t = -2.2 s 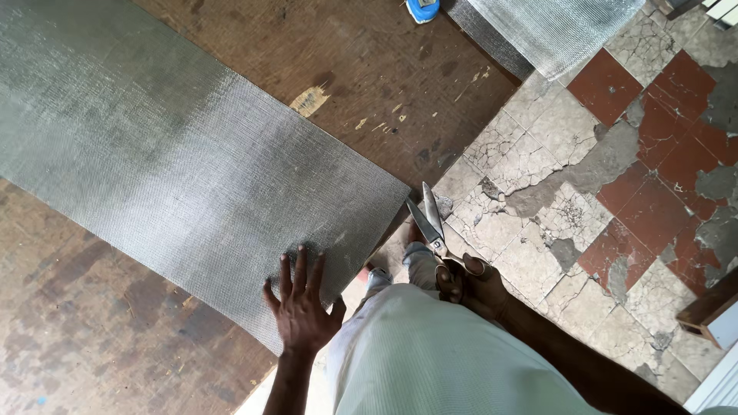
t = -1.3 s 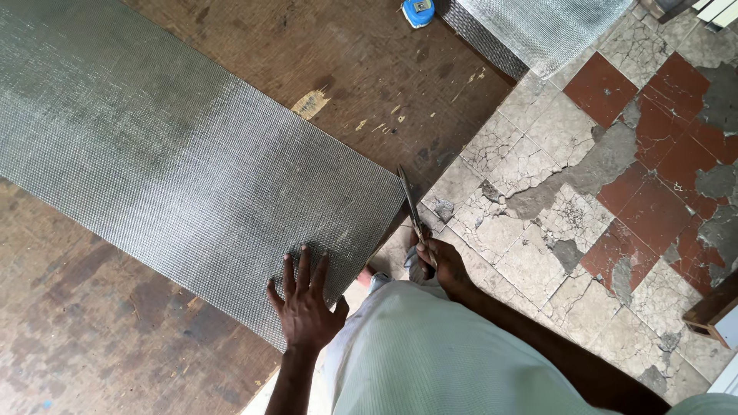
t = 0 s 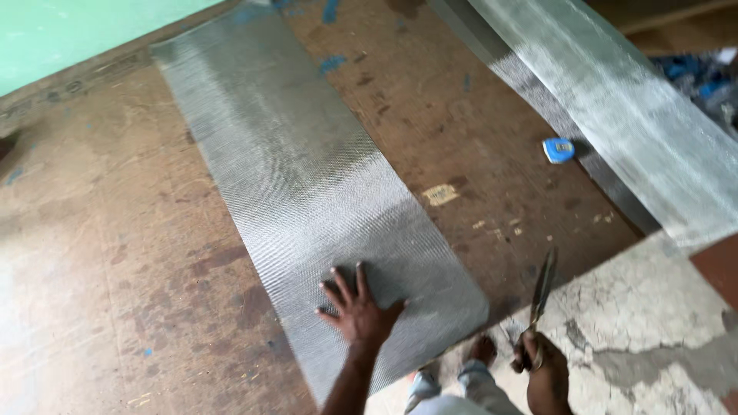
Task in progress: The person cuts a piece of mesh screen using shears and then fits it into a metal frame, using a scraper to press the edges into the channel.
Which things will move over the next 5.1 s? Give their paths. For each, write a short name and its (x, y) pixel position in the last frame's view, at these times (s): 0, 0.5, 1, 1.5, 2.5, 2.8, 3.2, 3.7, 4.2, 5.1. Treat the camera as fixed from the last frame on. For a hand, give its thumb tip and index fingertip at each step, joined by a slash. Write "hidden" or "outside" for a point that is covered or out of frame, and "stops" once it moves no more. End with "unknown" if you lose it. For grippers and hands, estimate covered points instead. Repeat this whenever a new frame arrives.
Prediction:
rectangular wire mesh sheet: (306, 184) (262, 239) (332, 256) (369, 260) (376, 260) (379, 257) (380, 251) (380, 247) (371, 255) (328, 214)
brass-handled shears: (536, 314) (525, 310) (533, 343) (559, 331) (553, 316) (553, 313) (553, 312) (553, 309) (569, 323) (541, 325)
left hand: (406, 306)/(355, 264) (260, 363)/(225, 317) (413, 314)/(396, 257) (444, 357)/(442, 299) (530, 304)/(553, 282) (529, 306)/(552, 284) (528, 305)/(551, 283) (526, 307)/(550, 284) (462, 285)/(420, 237) (462, 340)/(440, 290)
right hand: (530, 335)/(521, 348) (518, 335)/(515, 347) (536, 363)/(525, 376) (558, 345)/(547, 359) (548, 333)/(547, 356) (546, 330)/(546, 354) (546, 330)/(543, 351) (549, 328)/(546, 350) (565, 346)/(561, 363) (553, 340)/(540, 356)

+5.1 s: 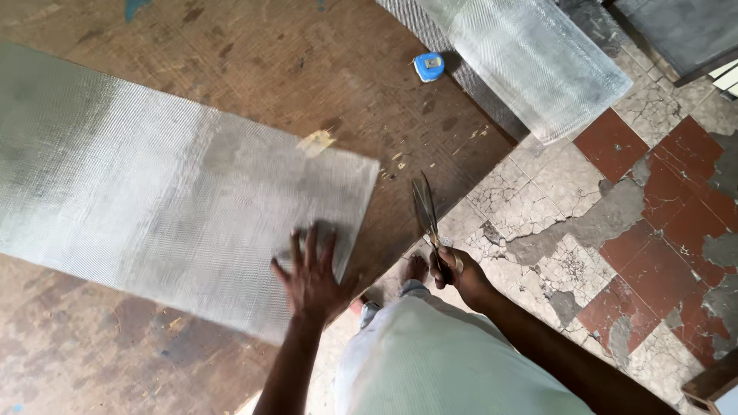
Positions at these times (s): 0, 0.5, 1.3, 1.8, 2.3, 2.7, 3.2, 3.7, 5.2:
rectangular wire mesh sheet: (161, 190) (150, 224) (152, 221) (152, 221) (154, 220) (132, 210) (36, 227) (30, 235) (32, 238)
brass-handled shears: (432, 235) (404, 253) (387, 252) (385, 251) (384, 241) (421, 214) (332, 224) stops
left hand: (361, 277)/(329, 234) (368, 249)/(354, 219) (374, 241)/(368, 217) (376, 245)/(368, 218) (373, 242)/(363, 216) (293, 285)/(269, 258) (241, 344)/(183, 337) (225, 329)/(163, 335) (232, 320)/(184, 319)
right hand: (443, 247)/(435, 264) (419, 276)/(422, 291) (392, 266)/(400, 279) (391, 266)/(399, 279) (393, 264)/(394, 276) (420, 230)/(418, 235) (328, 261)/(311, 240) (302, 258)/(274, 241) (304, 231)/(276, 213)

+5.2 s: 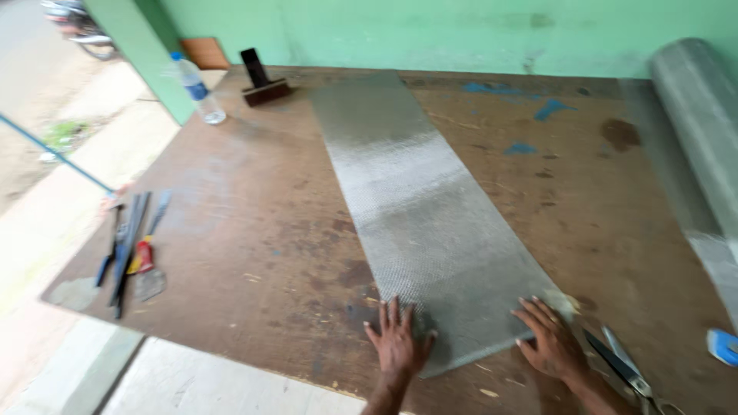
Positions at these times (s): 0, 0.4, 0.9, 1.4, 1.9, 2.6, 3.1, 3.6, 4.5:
rectangular wire mesh sheet: (409, 202) (404, 187) (426, 254) (428, 254) (424, 253) (415, 251) (412, 251) (407, 246) (397, 212)
left hand: (434, 335)/(409, 304) (421, 362)/(417, 336) (411, 364)/(406, 349) (411, 359)/(405, 358) (402, 364)/(403, 359) (401, 363)/(404, 364) (396, 367)/(397, 366) (395, 364)/(398, 364) (398, 361)/(400, 358)
right hand: (521, 341)/(515, 309) (435, 359)/(428, 332) (422, 364)/(418, 348) (420, 351)/(418, 348) (430, 350)/(431, 347) (458, 347)/(458, 344) (470, 335)/(468, 334) (486, 331)/(481, 329) (526, 312)/(517, 312)

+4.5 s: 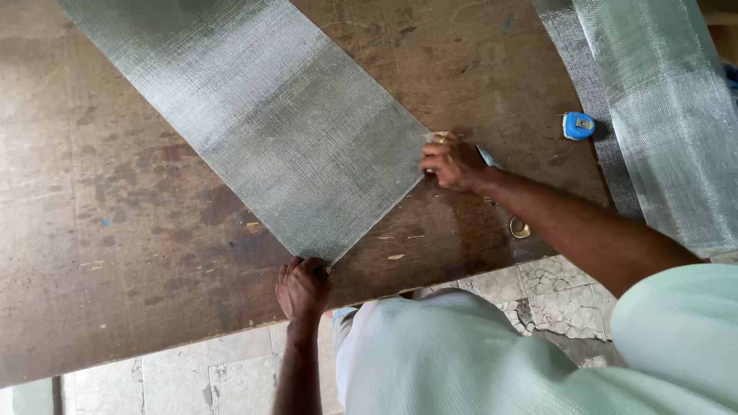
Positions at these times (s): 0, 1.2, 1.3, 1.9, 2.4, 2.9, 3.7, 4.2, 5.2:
rectangular wire mesh sheet: (254, 98) (225, 103) (201, 127) (269, 123) (292, 140) (285, 139) (298, 131) (299, 129) (306, 121)
left hand: (322, 270)/(324, 265) (259, 323)/(222, 335) (258, 336)/(210, 371) (237, 339)/(205, 325) (264, 280)/(221, 271) (275, 299)/(271, 297) (276, 298)/(269, 293) (278, 300)/(271, 294) (271, 308)/(267, 303)
right hand: (436, 169)/(428, 171) (380, 257)/(383, 251) (336, 339)/(318, 334) (328, 239)/(317, 208) (302, 282)/(281, 275) (292, 279)/(282, 279) (291, 266)/(291, 260) (300, 250)/(297, 248) (319, 222)/(315, 222)

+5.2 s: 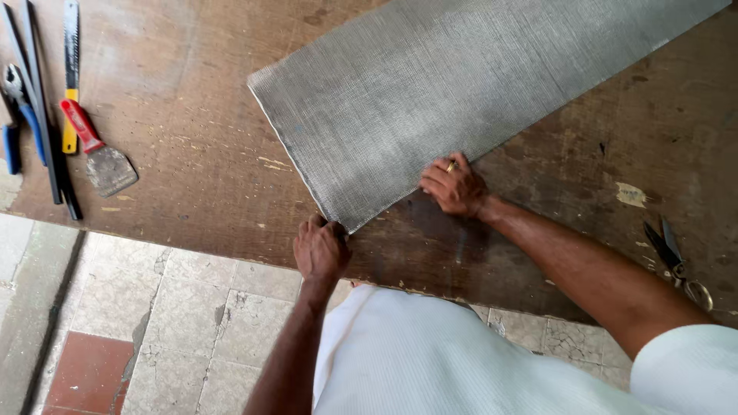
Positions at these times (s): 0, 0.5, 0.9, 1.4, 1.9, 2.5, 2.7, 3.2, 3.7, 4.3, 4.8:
rectangular wire mesh sheet: (473, 81) (473, 101) (473, 103) (471, 105) (467, 101) (465, 104) (460, 105) (459, 109) (454, 108) (447, 108) (456, 114)
left hand: (343, 242)/(340, 235) (359, 222)/(357, 221) (359, 224)/(360, 221) (356, 228)/(358, 225) (350, 226)/(351, 224) (341, 222)/(342, 224) (340, 223)/(340, 222) (327, 219)/(333, 221) (326, 220)/(326, 223) (319, 221)/(318, 221) (327, 204)/(336, 194)
right hand: (426, 185)/(422, 183) (383, 221)/(378, 212) (394, 214)/(391, 206) (404, 207)/(401, 205) (415, 200)/(413, 196) (426, 188)/(427, 192) (435, 194)/(431, 190) (436, 181)/(441, 183) (455, 179)/(452, 176) (466, 172)/(465, 168) (441, 192)/(440, 194)

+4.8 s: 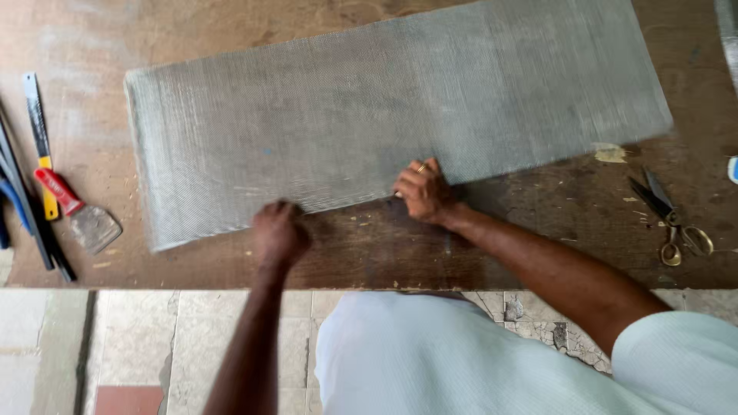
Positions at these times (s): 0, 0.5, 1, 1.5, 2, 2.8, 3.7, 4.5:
rectangular wire mesh sheet: (398, 113) (396, 121) (388, 121) (384, 117) (378, 122) (372, 121) (381, 124) (383, 118)
left hand: (294, 223)/(301, 212) (364, 214)/(369, 212) (361, 208)/(367, 206) (355, 207)/(360, 211) (350, 201)/(357, 203) (342, 205)/(351, 206) (336, 207)/(336, 205) (332, 203)/(329, 200)
right hand: (401, 190)/(400, 191) (395, 205)/(398, 205) (411, 206)/(409, 202) (424, 194)/(424, 196) (442, 201)/(437, 196) (469, 188)/(464, 188) (497, 202)/(496, 198) (521, 198)/(517, 197)

